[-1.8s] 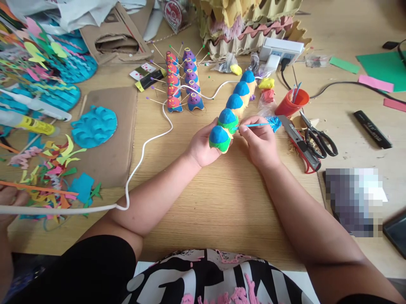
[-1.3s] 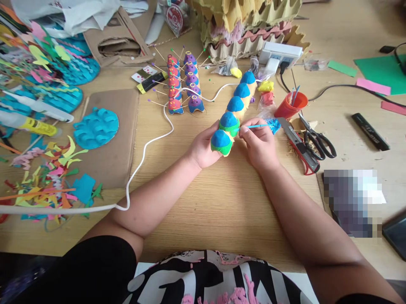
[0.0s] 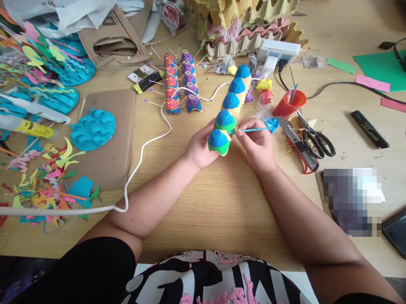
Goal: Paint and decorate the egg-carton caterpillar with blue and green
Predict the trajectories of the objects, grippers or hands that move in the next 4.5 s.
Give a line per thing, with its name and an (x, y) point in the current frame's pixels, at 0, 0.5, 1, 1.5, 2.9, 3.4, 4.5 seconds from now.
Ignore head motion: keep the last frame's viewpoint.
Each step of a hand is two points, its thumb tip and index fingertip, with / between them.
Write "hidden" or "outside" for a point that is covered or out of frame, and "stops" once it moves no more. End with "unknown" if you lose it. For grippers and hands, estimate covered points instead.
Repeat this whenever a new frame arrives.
thin blue craft tool: (253, 130) (252, 131) (251, 130) (262, 123) hidden hidden (254, 135)
left hand: (219, 117)/(226, 119) (218, 117)/(225, 115) (218, 117)/(226, 116) (216, 115)/(222, 116) (223, 115)/(228, 124) (222, 113)/(232, 124) (217, 108)/(220, 126)
right hand: (235, 129)/(239, 133) (234, 130)/(238, 133) (236, 128)/(239, 132) (257, 111)/(249, 119) (243, 122)/(236, 132) (241, 123)/(232, 132) (231, 133)/(234, 133)

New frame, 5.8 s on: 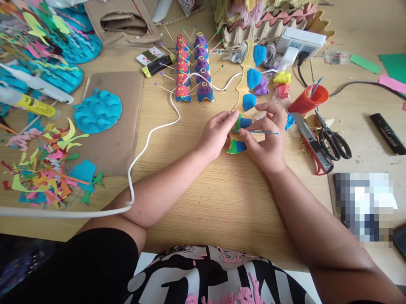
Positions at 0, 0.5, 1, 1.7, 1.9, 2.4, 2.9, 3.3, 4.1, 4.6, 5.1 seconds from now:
left hand: (240, 104)/(236, 120) (243, 107)/(233, 124) (245, 109)/(232, 127) (244, 108)/(233, 126) (244, 109)/(233, 127) (244, 108)/(233, 125) (245, 109)/(233, 127) (244, 108)/(232, 127) (246, 110)/(232, 129) stops

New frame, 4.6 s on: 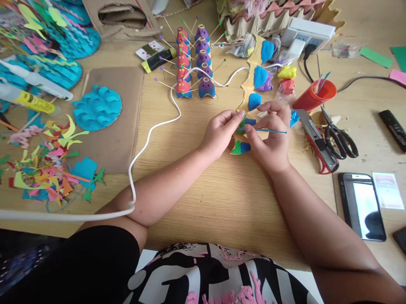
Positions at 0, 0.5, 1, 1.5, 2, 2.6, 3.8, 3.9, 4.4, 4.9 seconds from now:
left hand: (249, 107)/(236, 126) (250, 108)/(235, 128) (247, 107)/(235, 126) (246, 106)/(235, 125) (244, 100)/(237, 120) (242, 100)/(236, 120) (242, 98)/(239, 118) (241, 98)/(239, 118) (243, 99)/(239, 120) (245, 101)/(237, 121)
right hand: (243, 129)/(247, 127) (246, 126)/(251, 128) (241, 129)/(247, 131) (240, 130)/(244, 130) (247, 127)/(250, 125) (243, 128)/(248, 126) (240, 129)/(244, 122) (239, 130)/(244, 124) (238, 132)/(246, 129) (236, 136)/(245, 133)

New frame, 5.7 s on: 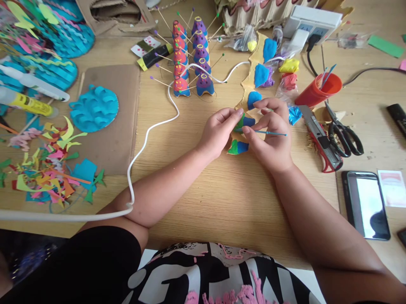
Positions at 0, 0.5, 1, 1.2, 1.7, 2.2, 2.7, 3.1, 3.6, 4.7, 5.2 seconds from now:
blue and green egg-carton caterpillar: (251, 98) (251, 99) (252, 99) (252, 98) (252, 99) (251, 98) (250, 98) (253, 94) hidden (257, 86) (256, 87)
thin blue craft tool: (268, 133) (270, 132) (270, 132) (269, 130) (266, 133) (265, 132) (266, 135) (287, 124) (264, 107) hidden hidden
right hand: (239, 132)/(247, 130) (243, 128)/(250, 129) (243, 128)/(248, 127) (242, 127)/(247, 129) (239, 131)/(247, 131) (239, 130)/(245, 127) (238, 133)/(244, 130) (277, 115)/(271, 120) (271, 107)/(258, 119) (271, 114)/(257, 120) (273, 115)/(255, 119)

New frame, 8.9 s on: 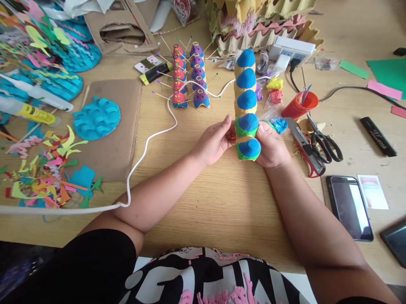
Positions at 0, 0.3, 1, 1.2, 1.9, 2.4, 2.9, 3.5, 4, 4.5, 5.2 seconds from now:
blue and green egg-carton caterpillar: (246, 102) (239, 100) (236, 103) (237, 103) (236, 108) stops
thin blue craft tool: hidden hidden (259, 128) (255, 129) (254, 137) stops
left hand: (232, 109)/(240, 131) (228, 104)/(237, 124) (222, 101)/(231, 120) (225, 101)/(233, 122) (231, 107)/(229, 124) (230, 112)/(225, 128) (229, 106)/(227, 124) stops
right hand: (257, 124)/(248, 128) (250, 122)/(247, 132) (248, 125)/(253, 127) (241, 129)/(245, 131) (235, 136)/(236, 136) (234, 136)/(238, 138) (236, 135)/(240, 137) (235, 136)/(239, 138) stops

